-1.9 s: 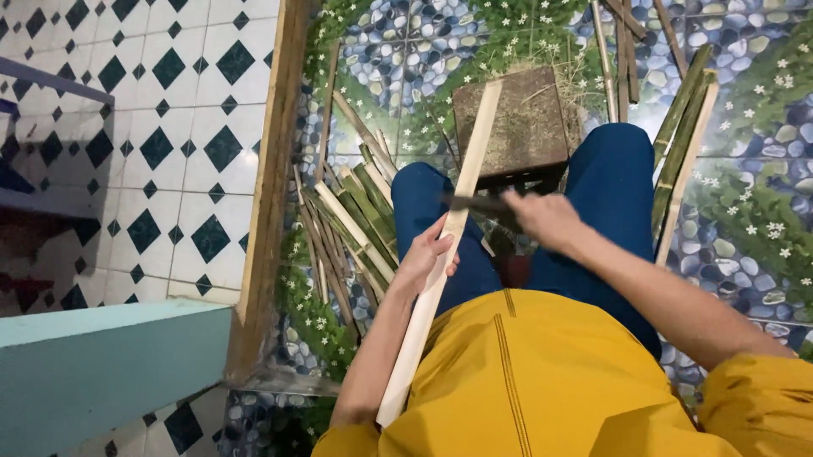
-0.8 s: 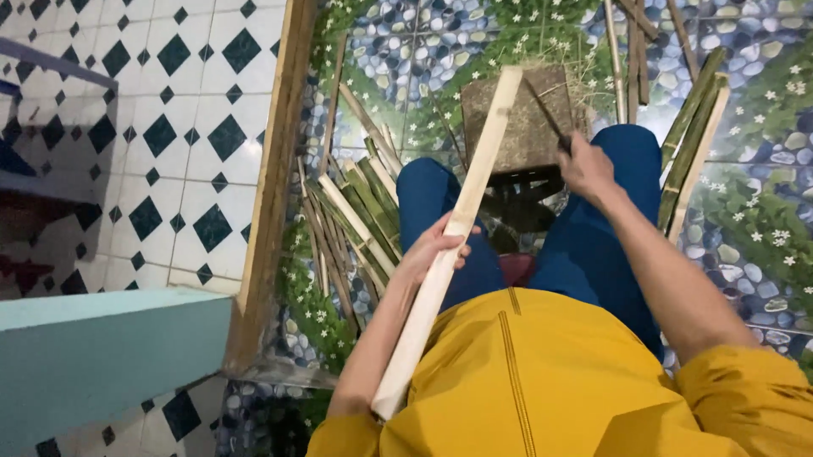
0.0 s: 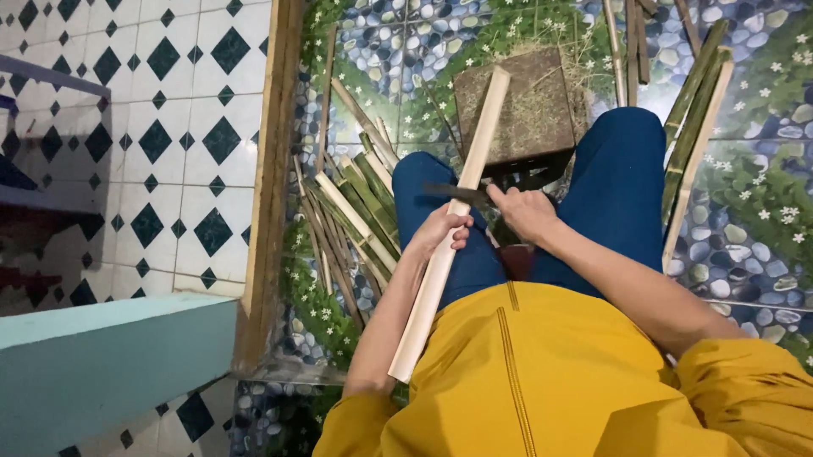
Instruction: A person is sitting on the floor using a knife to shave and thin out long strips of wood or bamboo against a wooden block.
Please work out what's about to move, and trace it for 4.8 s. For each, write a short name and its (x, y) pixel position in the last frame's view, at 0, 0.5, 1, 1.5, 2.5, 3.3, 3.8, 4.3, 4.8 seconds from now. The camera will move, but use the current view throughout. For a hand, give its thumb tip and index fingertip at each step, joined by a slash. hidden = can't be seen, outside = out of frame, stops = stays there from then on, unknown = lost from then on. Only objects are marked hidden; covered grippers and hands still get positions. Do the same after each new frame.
long flat bamboo strip: (453, 223) (457, 222) (462, 219) (464, 217) stops
dark-bladed knife: (467, 194) (476, 202) (478, 202) (478, 195) (493, 178) (516, 129) (505, 168) (506, 137) (519, 120)
right hand: (506, 203)/(492, 191) (510, 211)/(501, 201) (517, 215)/(510, 212) (520, 206)/(512, 203) (525, 181)/(524, 185) (543, 143)/(542, 140) (537, 181)/(532, 178) (536, 161)/(535, 157) (544, 136)/(544, 136)

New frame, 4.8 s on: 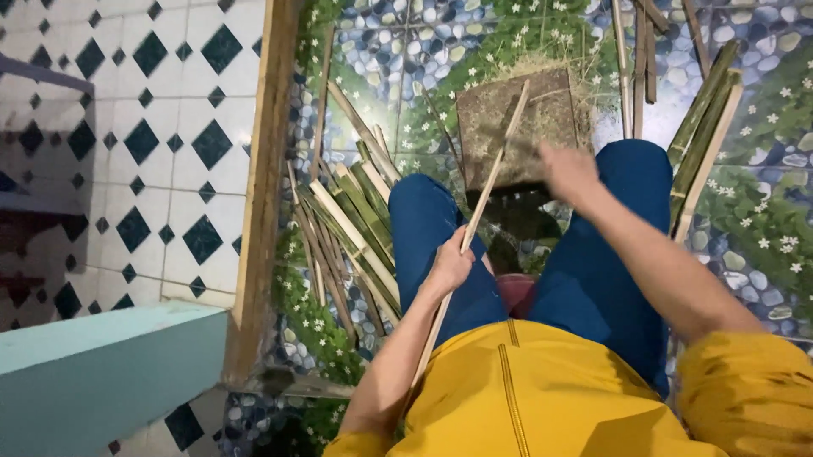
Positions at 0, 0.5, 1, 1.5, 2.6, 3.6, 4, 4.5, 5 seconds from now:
dark-bladed knife: (522, 146) (548, 116) (496, 215) (511, 177) (546, 101) (511, 144) (521, 123) (542, 141) (515, 152)
right hand: (547, 165)/(547, 163) (574, 138)/(574, 137) (531, 234)/(524, 226) (542, 199)/(540, 191) (571, 127)/(573, 122) (547, 173)/(539, 158) (546, 142)/(548, 142) (545, 157)/(557, 153) (539, 178)/(536, 175)

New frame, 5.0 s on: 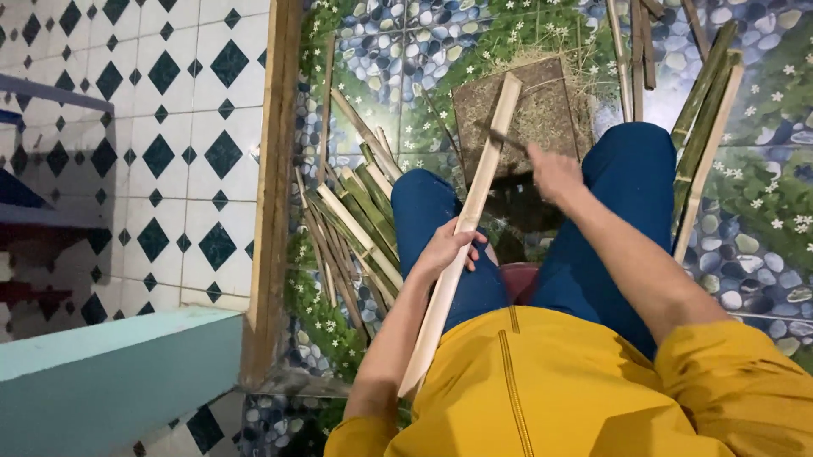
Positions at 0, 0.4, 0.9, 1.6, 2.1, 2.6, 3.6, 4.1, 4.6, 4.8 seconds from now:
long flat bamboo strip: (464, 234) (465, 231) (470, 230) (469, 229) (471, 213) (474, 213) (473, 216) (470, 219) stops
dark-bladed knife: (513, 143) (488, 201) (492, 204) (492, 206) (492, 199) (510, 176) (516, 148) (525, 140) (533, 123) (552, 108)
left hand: (473, 232)/(476, 220) (472, 229)/(477, 221) (477, 230)/(478, 218) (476, 226)/(478, 215) (476, 205)/(474, 199) (480, 203)/(484, 194) (477, 208)/(483, 190) (470, 218)/(476, 197) (467, 235)/(474, 211) (466, 243)/(472, 218)
right hand: (538, 168)/(535, 164) (521, 206)/(512, 196) (522, 217)/(517, 207) (526, 219)/(517, 208) (523, 215)/(515, 200) (531, 196)/(528, 182) (540, 176)/(541, 159) (544, 165)/(548, 157) (552, 151)/(550, 139) (565, 135)/(555, 120)

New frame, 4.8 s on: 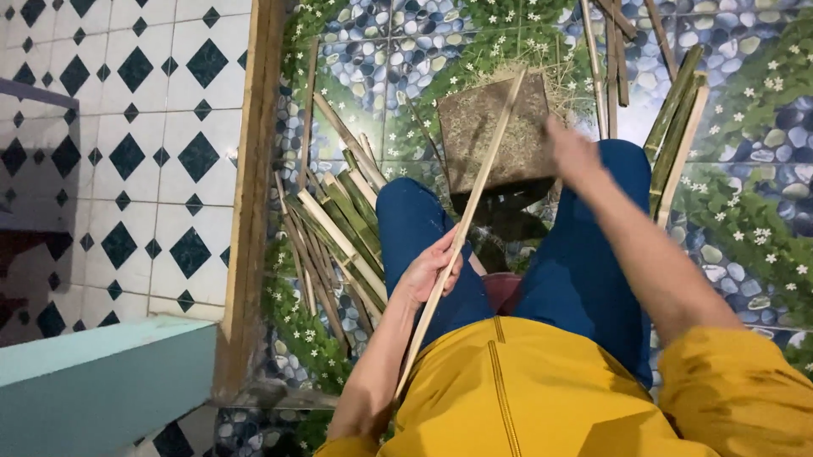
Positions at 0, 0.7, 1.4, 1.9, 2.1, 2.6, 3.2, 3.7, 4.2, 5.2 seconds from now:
long flat bamboo strip: (461, 234) (457, 231) (458, 235) (461, 233) (463, 232) (459, 232) (457, 234) (455, 233) (443, 241) (438, 236)
dark-bladed knife: (539, 122) (492, 206) (506, 152) (488, 220) (480, 235) (484, 219) (492, 193) (504, 159) (504, 184) (454, 212)
left hand: (454, 253)/(460, 228) (457, 234)/(457, 210) (458, 242)/(459, 218) (460, 237)/(461, 214) (461, 242)/(462, 213) (460, 233)/(458, 215) (458, 237)/(459, 215) (454, 240)/(457, 218) (445, 226)/(452, 210) (442, 223)/(444, 213)
right hand: (552, 148)/(541, 133) (522, 220)/(511, 203) (532, 171)/(529, 166) (522, 226)/(515, 216) (523, 241)/(508, 230) (521, 227)/(507, 215) (520, 211)/(515, 202) (526, 177)/(524, 171) (525, 198)/(522, 180) (488, 224)/(482, 211)

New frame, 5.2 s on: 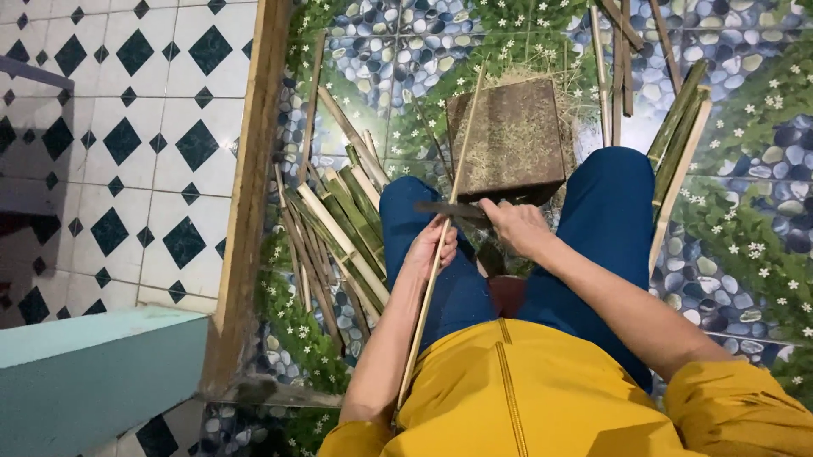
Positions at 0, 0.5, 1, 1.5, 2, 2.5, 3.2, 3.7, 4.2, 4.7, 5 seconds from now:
long flat bamboo strip: (443, 235) (453, 232) (453, 231) (456, 239) (461, 245) (446, 225) (471, 220) (458, 210) (454, 206) stops
dark-bladed knife: (461, 211) (495, 164) (493, 169) (558, 97) (561, 95) (521, 161) (515, 171) (492, 171) (480, 185) (507, 135) (504, 131)
left hand: (448, 222)/(450, 211) (454, 228)/(460, 208) (453, 231)/(460, 210) (454, 241)/(463, 220) (463, 242)/(472, 223) (456, 217)/(464, 208) (490, 206)/(494, 196) (468, 203)/(476, 195) (454, 195)/(461, 185) stops
right hand: (495, 224)/(489, 211) (518, 190)/(517, 177) (513, 189)/(512, 179) (553, 132)/(550, 124) (569, 133)/(579, 127) (520, 193)/(532, 197) (546, 197)/(538, 177) (522, 189)/(513, 173) (520, 198)/(507, 183) (538, 161)/(530, 150) (536, 149)/(533, 143)

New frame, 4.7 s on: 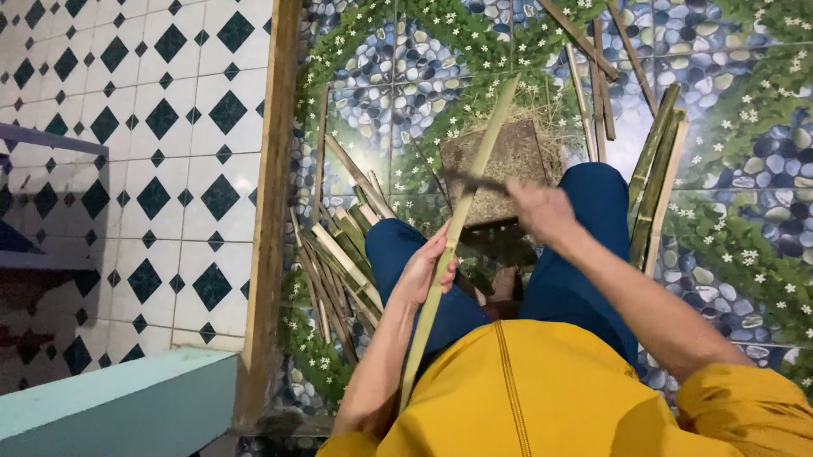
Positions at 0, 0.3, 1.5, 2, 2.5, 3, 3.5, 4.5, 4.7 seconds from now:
long flat bamboo strip: (451, 245) (447, 244) (440, 261) (443, 263) (445, 260) (442, 259) (447, 260) (444, 265) (447, 259)
dark-bladed knife: (488, 184) (486, 180) (480, 213) (533, 137) (507, 157) (478, 190) (507, 138) (463, 244) (477, 223)
left hand: (445, 239)/(451, 221) (442, 243)/(449, 225) (437, 254)/(444, 240) (434, 268)/(444, 253) (441, 254)/(460, 241) (439, 255)/(449, 251) (440, 267)/(462, 248) (443, 252)/(447, 239) (445, 250)/(450, 237)
right hand: (517, 205)/(509, 196) (515, 194)/(512, 188) (509, 228)/(500, 215) (542, 172)/(537, 162) (513, 192)/(514, 171) (509, 201)/(495, 188) (523, 172)/(518, 158) (497, 255)/(491, 252) (501, 237)/(498, 227)

